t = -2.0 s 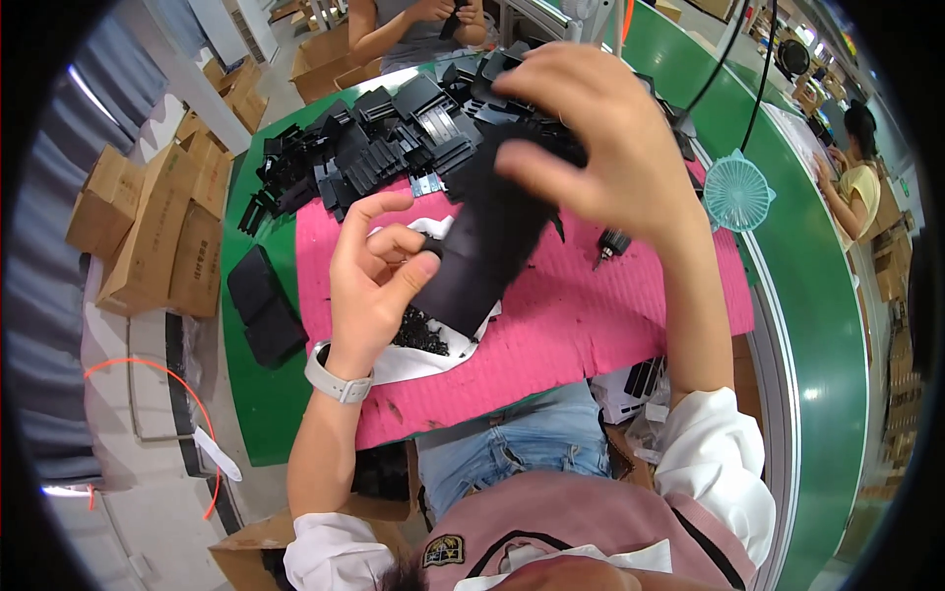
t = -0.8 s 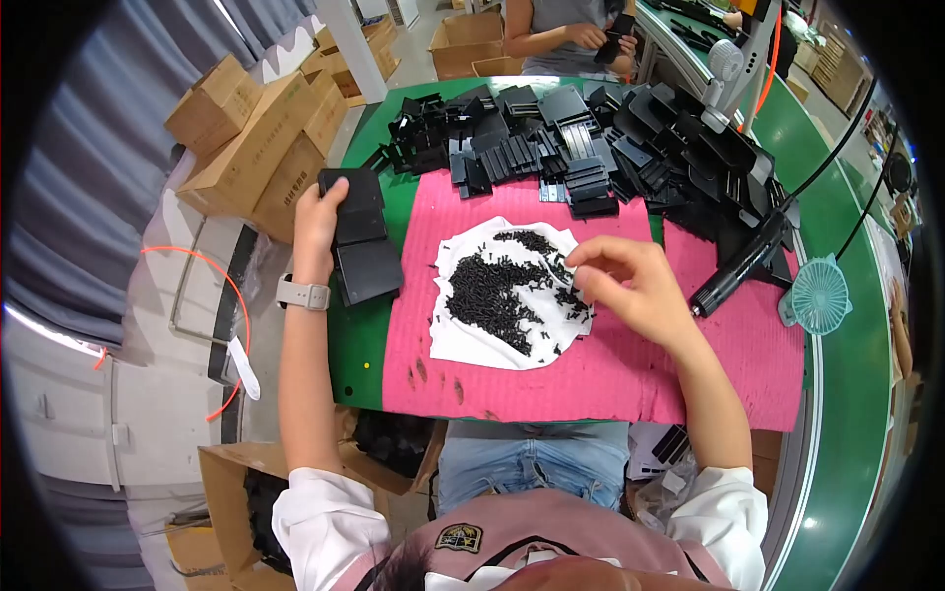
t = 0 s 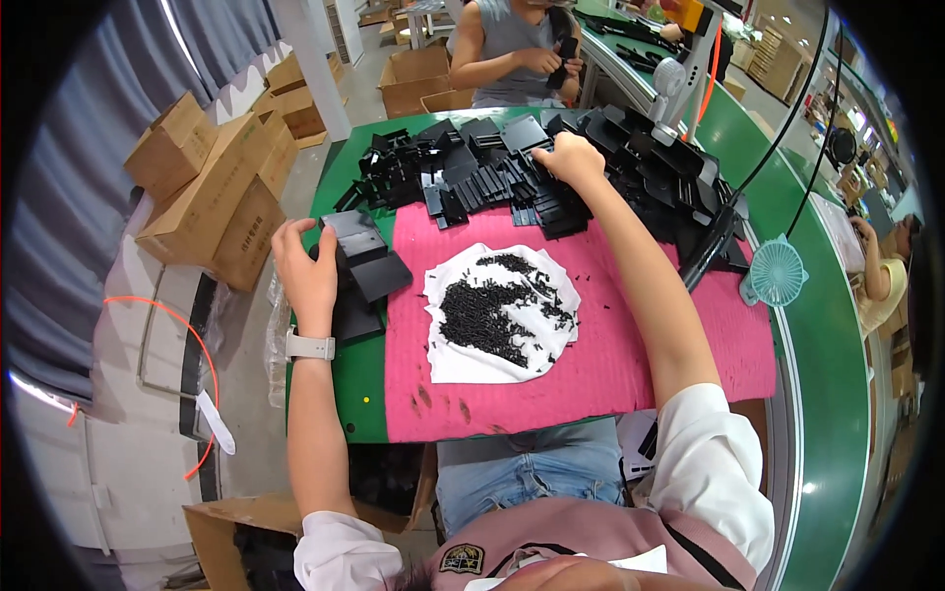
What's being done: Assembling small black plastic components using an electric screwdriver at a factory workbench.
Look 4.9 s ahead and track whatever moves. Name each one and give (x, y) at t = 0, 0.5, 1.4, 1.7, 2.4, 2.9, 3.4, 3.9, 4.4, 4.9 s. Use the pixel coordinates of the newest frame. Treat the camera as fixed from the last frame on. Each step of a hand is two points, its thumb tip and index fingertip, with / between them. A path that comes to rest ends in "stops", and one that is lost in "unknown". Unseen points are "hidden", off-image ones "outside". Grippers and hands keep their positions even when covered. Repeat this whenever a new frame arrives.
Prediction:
black plastic base plate: (539, 165) (545, 153) (596, 241) (544, 266) (562, 257) (573, 266) (610, 320) stops
small black plastic cover: hidden hidden (598, 272) (571, 307) (577, 256) (559, 275) (612, 320) stops
black electric screwdriver: (712, 244) (712, 244) (712, 244) (712, 244) (712, 244) (712, 244) (712, 244) (698, 259) (702, 235) (728, 234)
left hand: (327, 228)/(310, 224) (316, 233)/(310, 226) (540, 250)/(554, 233) (488, 254)/(531, 246) (520, 246)/(535, 240) (544, 258)/(550, 251) (488, 296)/(476, 277) (500, 275)/(486, 274) (517, 274)/(518, 269) (556, 305)/(558, 287)
right hand: (534, 153)/(564, 148) (543, 136)/(548, 159) (609, 234)/(579, 245) (574, 274)/(550, 278) (609, 264)/(602, 252) (586, 296)/(582, 270) (632, 341)/(634, 321) (703, 237)/(730, 234) (701, 216)/(679, 198) (783, 235)/(717, 168)

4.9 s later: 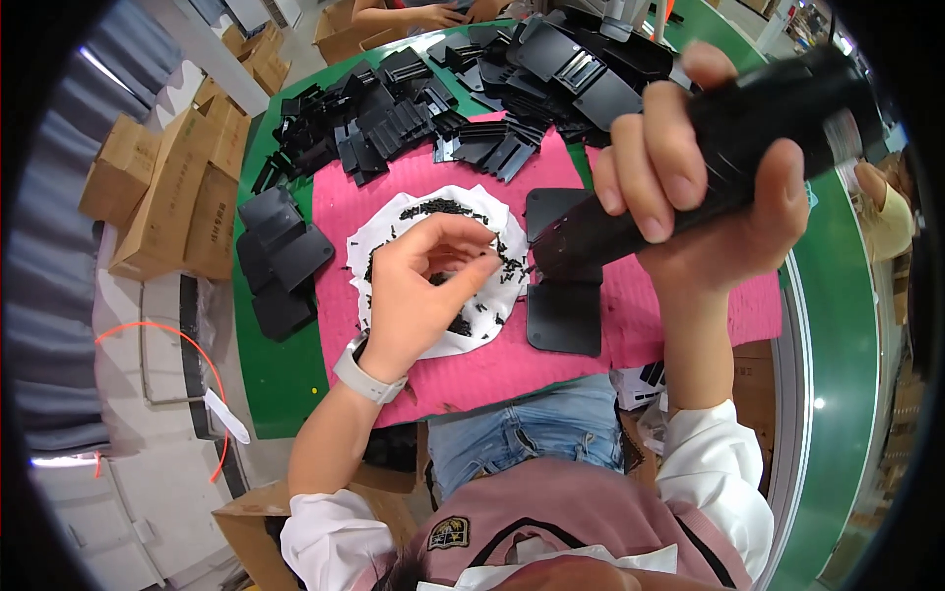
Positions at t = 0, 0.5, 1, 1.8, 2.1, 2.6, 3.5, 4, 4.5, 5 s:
black electric screwdriver: (709, 160) (647, 188) (633, 191) (691, 147) (690, 141) (639, 131) (714, 185) (701, 181) (743, 163) (737, 169)
left hand: (489, 260)/(488, 237) (499, 274)/(496, 253) (497, 278)/(495, 255) (517, 269)/(511, 231) (536, 264)/(533, 238) (537, 267)/(535, 250) (527, 251)/(528, 229) (524, 257)/(522, 237) (468, 243)/(468, 235) (549, 299)/(548, 271)
right hand: (807, 162)/(676, 45) (779, 226)/(687, 120) (730, 201)/(644, 121) (711, 152)/(645, 99) (650, 168)/(613, 122) (548, 211)/(547, 163) (825, 193)/(761, 121) (769, 149)/(712, 102) (735, 155)/(674, 122) (680, 200)/(656, 172)

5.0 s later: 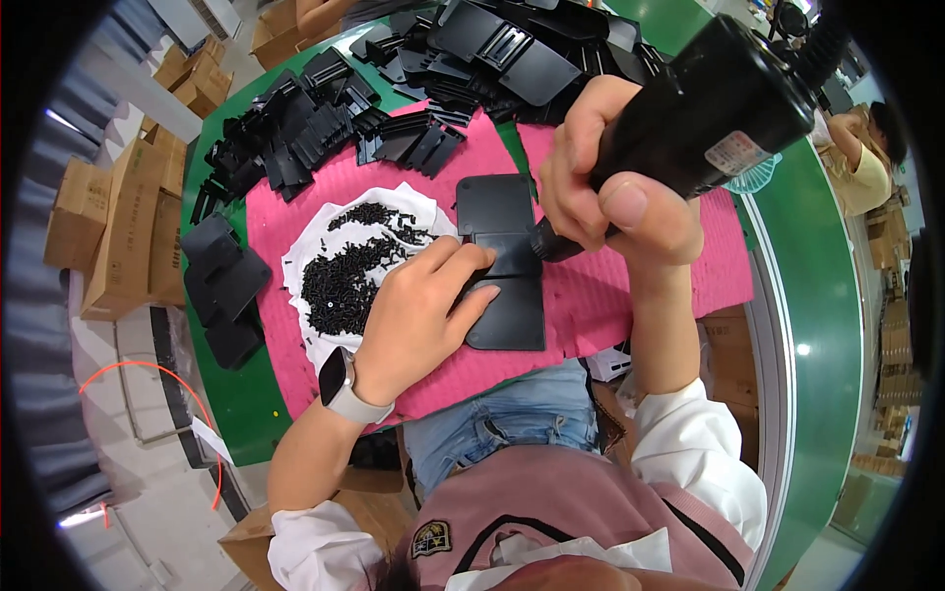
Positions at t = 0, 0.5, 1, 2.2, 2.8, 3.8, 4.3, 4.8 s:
black plastic base plate: (501, 263) (504, 262) (511, 261) (236, 359) hidden hidden hidden hidden
black plastic base plate: (505, 49) (505, 49) (505, 49) (505, 49) (501, 41) (325, 212) (321, 238) (343, 250)
small black plastic cover: hidden hidden hidden hidden hidden hidden (376, 115) (343, 244)
black electric screwdriver: (667, 140) (684, 158) (621, 153) (631, 157) stops
left hand: (490, 294)/(485, 265) (490, 292)/(482, 262) (498, 283)/(466, 240) (188, 362)/(198, 345) outside (289, 209)/(292, 175) (281, 209)/(303, 184) (312, 226)/(327, 191)
right hand: (602, 185)/(579, 149) (554, 190)/(555, 148) (618, 157)/(642, 115) (483, 154)/(450, 187) (506, 61)/(507, 19) (372, 221)/(361, 150) (418, 117)/(407, 104) (388, 218)/(372, 199)

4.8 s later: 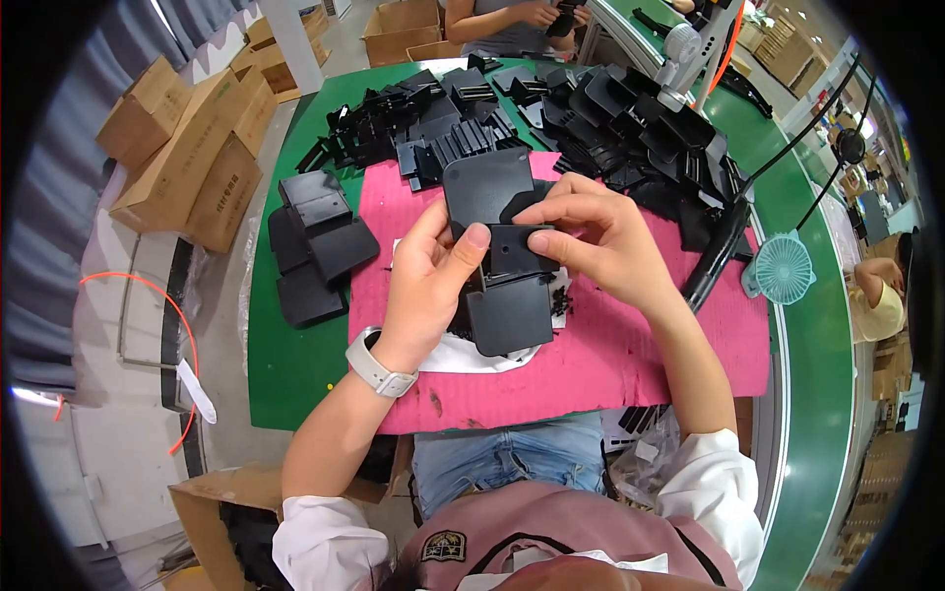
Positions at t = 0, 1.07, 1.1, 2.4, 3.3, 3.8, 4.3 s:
black plastic base plate: (499, 254) (508, 267) (507, 269) (604, 304) stops
small black plastic cover: (520, 250) (517, 267) (517, 269) (610, 295) (610, 295) (610, 295) (604, 302)
black electric screwdriver: (716, 256) (716, 256) (716, 256) (705, 250) (768, 300) (769, 275) (774, 241)
left hand: (483, 222)/(487, 199) (494, 232)/(497, 209) (494, 232)/(496, 208) (484, 245)/(478, 245) (564, 297)/(569, 307) (563, 289)/(559, 293) (579, 303)/(566, 306)
right hand: (536, 242)/(525, 222) (534, 258)/(529, 209) (533, 258)/(534, 191) (695, 229)/(724, 234) (836, 370)/(806, 253) (828, 312)/(780, 219) (715, 226)/(679, 186)

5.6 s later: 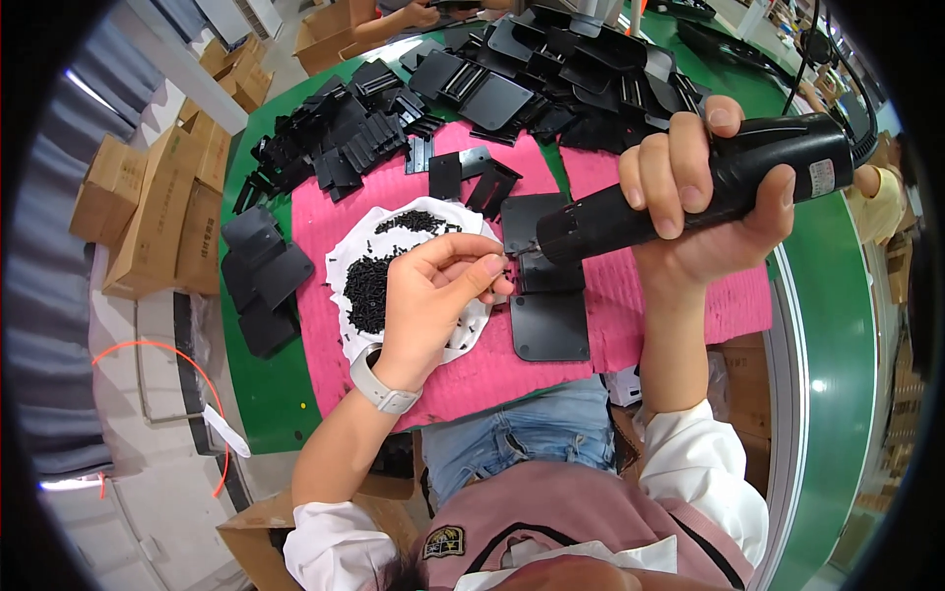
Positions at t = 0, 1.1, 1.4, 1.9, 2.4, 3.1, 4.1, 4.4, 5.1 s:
black plastic base plate: (545, 278) (545, 278) (546, 278) (545, 280) (545, 279) (522, 257) (198, 489) hidden hidden
black plastic base plate: (467, 86) (467, 86) (467, 86) (467, 86) (467, 86) (467, 86) (467, 86) (467, 86) (406, 97)
black electric screwdriver: (691, 189) (708, 160) (711, 165) (689, 157) (695, 162) (655, 166) (679, 176) stops
left hand: (496, 258)/(499, 254) (534, 306)/(515, 252) (530, 302)/(515, 252) (528, 301)/(516, 251) (527, 298)/(518, 254) (528, 273)/(498, 248) (185, 492)/(188, 483) (244, 580)/(251, 577) (270, 287)/(270, 252)
right hand: (804, 179)/(729, 104) (708, 129)/(641, 107) (722, 135)/(647, 105) (604, 189)/(591, 162) (597, 205)/(589, 182) (633, 172)/(661, 127) (550, 278)/(533, 259) (515, 172)/(507, 157) (429, 145)/(450, 61)

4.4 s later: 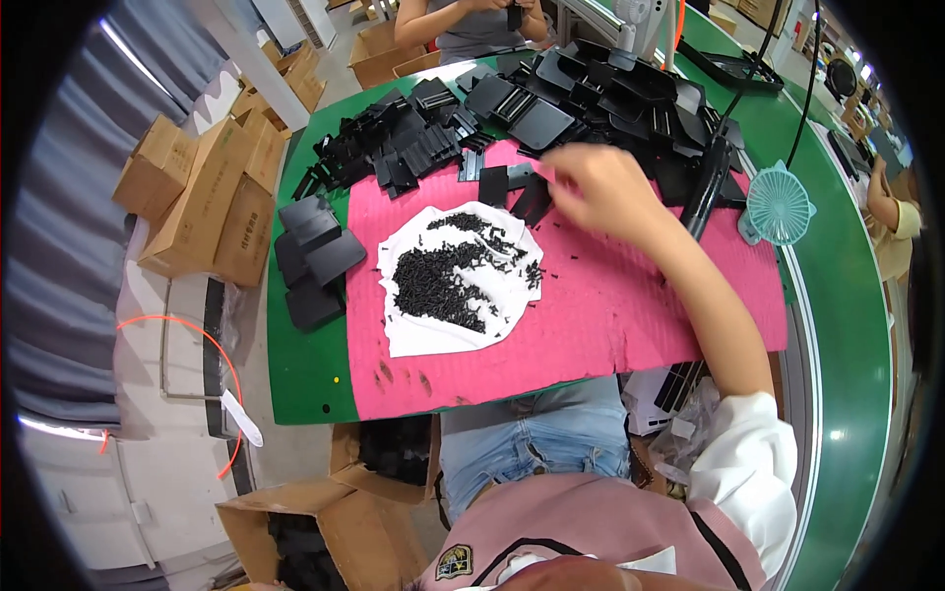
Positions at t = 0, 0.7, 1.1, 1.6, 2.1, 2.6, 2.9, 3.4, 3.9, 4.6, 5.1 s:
black plastic base plate: (517, 108) (475, 107) (386, 215) (407, 215) (438, 236) (474, 243) (592, 258) (587, 275) stops
small black plastic cover: hidden hidden hidden hidden (458, 233) (485, 242) (607, 248) (592, 264) (592, 264) hidden hidden
black electric screwdriver: (704, 189) (704, 189) (704, 189) (704, 189) (704, 189) (704, 189) (704, 189) (699, 209) (694, 170) (706, 181) (692, 189)
left hand: (230, 556)/(239, 555) (331, 255)/(332, 228) (371, 196)/(377, 182) (382, 194)/(401, 189) (414, 213)/(435, 202) (433, 221)/(447, 214) (451, 268)/(436, 247) (434, 244)/(431, 241) (493, 245)/(503, 241) (557, 278)/(564, 266) (552, 279)/(557, 262)
right hand: (561, 186)/(554, 172) (488, 153)/(511, 82) (428, 153)/(446, 132) (451, 114)/(456, 109) (486, 251)/(469, 218) (510, 266)/(503, 233) (618, 274)/(621, 249) (701, 187)/(731, 182) (703, 155)/(663, 116) (798, 194)/(719, 122) (755, 160)/(695, 118)

